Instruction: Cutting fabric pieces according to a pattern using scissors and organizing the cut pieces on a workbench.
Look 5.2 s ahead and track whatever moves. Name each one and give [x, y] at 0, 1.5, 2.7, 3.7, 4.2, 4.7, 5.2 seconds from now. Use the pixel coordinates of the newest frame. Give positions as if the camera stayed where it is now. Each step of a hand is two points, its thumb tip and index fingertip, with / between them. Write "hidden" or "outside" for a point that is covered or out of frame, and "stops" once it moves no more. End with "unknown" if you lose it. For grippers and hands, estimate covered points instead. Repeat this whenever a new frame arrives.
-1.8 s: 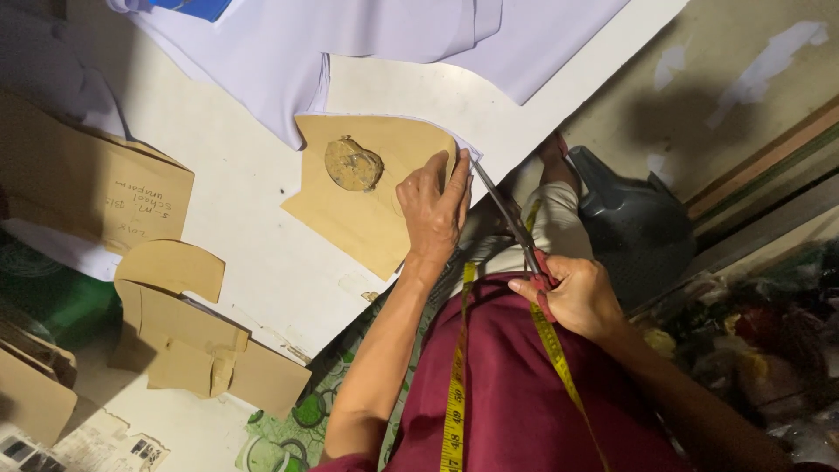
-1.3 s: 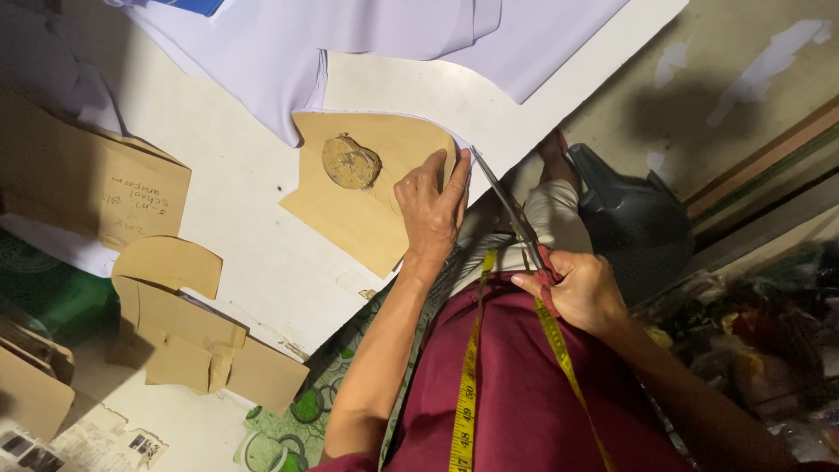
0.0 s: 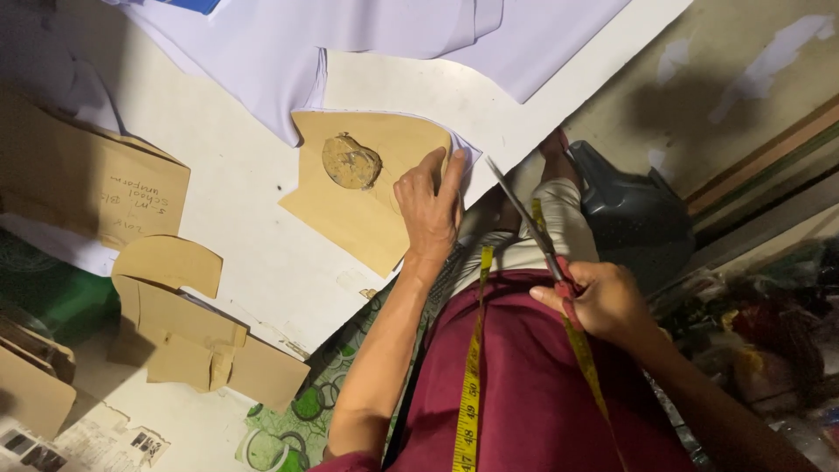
red-handled scissors: [544, 245] [541, 239] [416, 56] [321, 29] stops
round stone weight: [351, 161] [351, 161] [350, 177] [337, 177] [44, 311] [112, 392] [195, 250]
brown paper sleeve pattern: [370, 186] [370, 186] [370, 186] [370, 186] [183, 197] [132, 260] [173, 254]
left hand: [456, 177]/[462, 151] [452, 178]/[455, 152] [373, 187]/[318, 153] [370, 184]/[312, 152] [101, 277]/[3, 315] [121, 368]/[90, 408] [213, 233]/[167, 258]
right hand: [537, 297]/[577, 307] [532, 285]/[566, 296] [478, 85]/[481, 56] [442, 200]/[419, 192] [88, 152]/[84, 170] [185, 272]/[179, 272] [263, 187]/[248, 175]

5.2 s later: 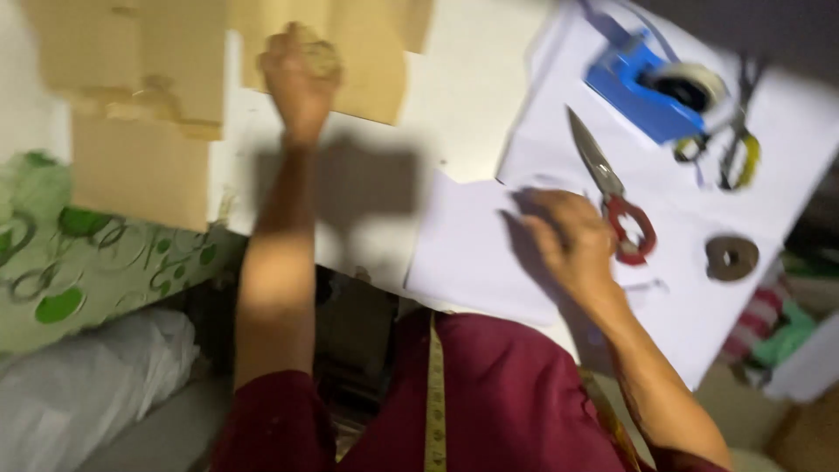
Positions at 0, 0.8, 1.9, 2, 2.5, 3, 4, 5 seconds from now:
cut lavender fabric piece: [475, 249] [473, 224] [456, 217] [454, 215] [450, 214] [452, 193] [589, 193] [401, 191]
left hand: [337, 69]/[293, 23] [505, 278]/[511, 289] [510, 289]/[522, 282] [508, 287]/[521, 282] [491, 284]/[505, 275] [458, 259]/[473, 241] [559, 358]/[564, 207] [327, 137]/[341, 127]
right hand: [529, 217]/[529, 197] [585, 296]/[580, 297] [549, 288]/[550, 279] [542, 285]/[543, 277] [530, 274]/[531, 265] [550, 267]/[556, 257] [561, 237]/[561, 232] [472, 257]/[473, 262]

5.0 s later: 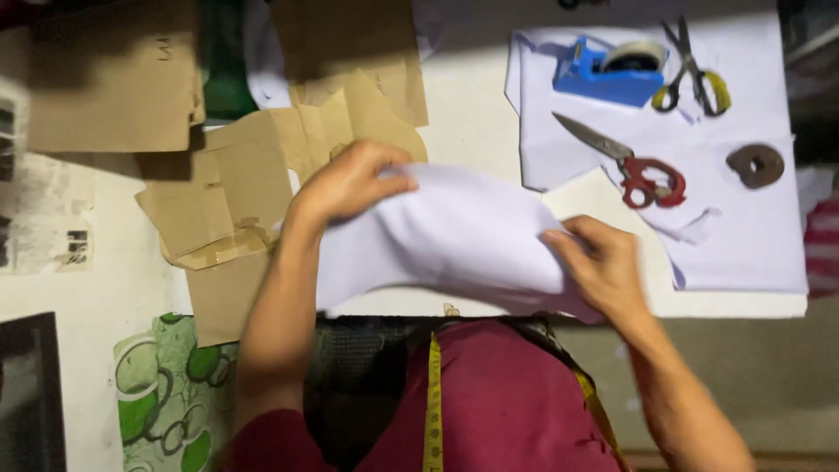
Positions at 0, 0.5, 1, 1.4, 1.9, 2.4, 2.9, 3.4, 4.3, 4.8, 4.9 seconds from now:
cut lavender fabric piece: [448, 243] [457, 232] [448, 238] [465, 214] [463, 228] [468, 232] [474, 230] [486, 232] [486, 242] [488, 240] [502, 238]
left hand: [409, 186]/[413, 179] [449, 170]/[458, 157] [456, 173]/[460, 173] [412, 195]/[418, 198] [453, 175]/[457, 173] [461, 168]/[463, 165] [464, 165]/[461, 164] [464, 167]/[459, 161] [454, 166]/[451, 166] [452, 163]/[448, 163] [465, 161]/[467, 145]
right hand: [546, 233]/[548, 237] [527, 229]/[536, 222] [505, 212]/[521, 189] [510, 259]/[504, 256] [530, 274]/[531, 271] [527, 271]/[536, 268] [539, 264]/[542, 267] [555, 278]/[557, 286] [565, 278]/[564, 283] [569, 273]/[567, 273] [572, 273]/[570, 270]

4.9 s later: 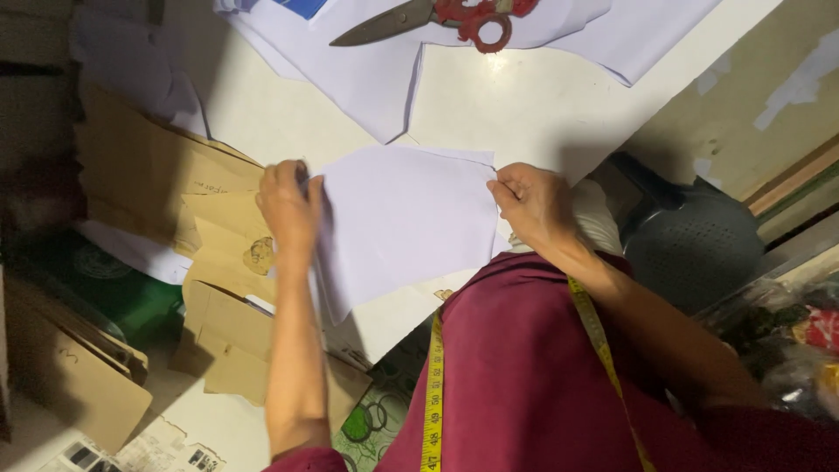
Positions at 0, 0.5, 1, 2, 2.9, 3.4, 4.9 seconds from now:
cut lavender fabric piece: [404, 226] [390, 226] [385, 221] stops
left hand: [319, 179]/[301, 170] [476, 176]/[476, 169] [472, 164]/[472, 162] [473, 157]/[472, 156] [468, 169]/[468, 174] [469, 155]/[467, 156] [473, 169]/[484, 152]
right hand: [497, 186]/[497, 179] [479, 238]/[480, 221] [495, 228]/[495, 230] [493, 226]/[498, 234] [483, 190]/[485, 190] [479, 186]/[484, 184] [482, 180]/[483, 180]

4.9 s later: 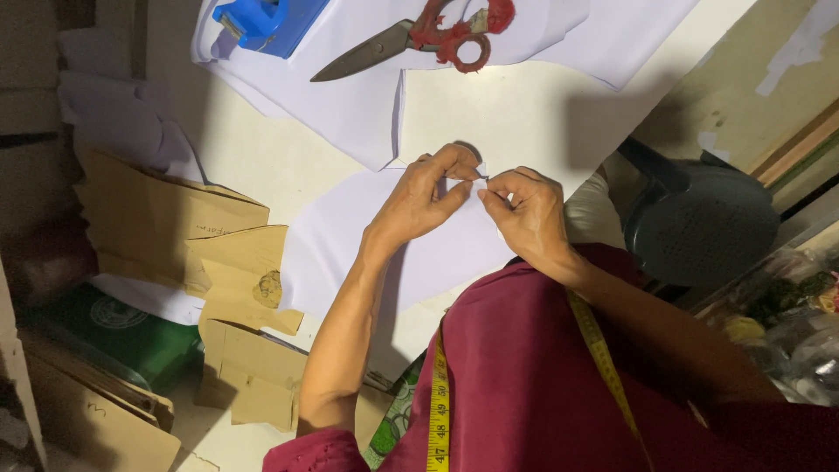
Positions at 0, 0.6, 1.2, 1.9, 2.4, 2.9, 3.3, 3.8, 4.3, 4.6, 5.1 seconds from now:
cut lavender fabric piece: [387, 245] [387, 246] [386, 244] [388, 243] [387, 242] [409, 240] [406, 240] [405, 239] [397, 240] stops
left hand: [473, 187]/[483, 169] [476, 196]/[481, 167] [470, 179]/[467, 162] [476, 169]/[470, 157] [474, 166]/[473, 154] [405, 198]/[393, 177] [376, 188]/[372, 181] [375, 185]/[364, 181] [331, 231]/[319, 215] [316, 221]/[313, 215] [314, 216]/[314, 211]
right hand: [484, 194]/[485, 194] [485, 196]/[485, 196] [488, 234]/[489, 233] [495, 236]/[504, 244] [471, 227]/[469, 198] [466, 236]/[470, 201] [469, 235]/[473, 201] [470, 239]/[473, 205] [472, 237]/[466, 209] [469, 239]/[468, 209] [466, 241]/[467, 207]

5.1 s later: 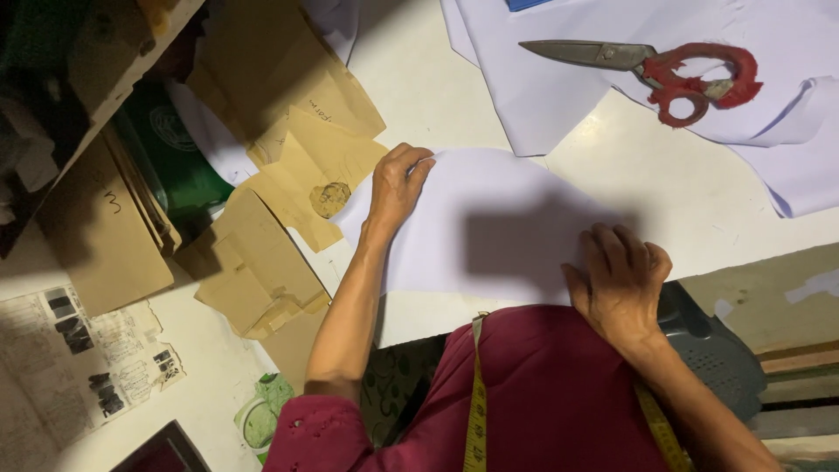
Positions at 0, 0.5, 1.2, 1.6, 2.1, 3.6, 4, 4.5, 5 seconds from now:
red-handled scissors: [648, 64] [648, 64] [648, 64] [651, 66] [657, 65] [759, 267] [757, 271] [755, 275] [766, 276]
cut lavender fabric piece: [482, 226] [482, 225] [458, 234] stops
left hand: [431, 161]/[433, 156] [433, 158]/[430, 153] [554, 227]/[514, 186] [563, 230]/[518, 188] [552, 250]/[535, 196] [610, 231]/[608, 229] [608, 230]/[606, 231] [610, 231]/[607, 232] [614, 233]/[609, 232]
right hand: [562, 263]/[583, 235] [568, 266]/[583, 237] [565, 273]/[589, 239] [676, 130]/[681, 99] [683, 91]/[693, 51] [808, 307]/[821, 309] [797, 305]/[823, 309] [794, 306]/[808, 311] [817, 314]/[827, 320]

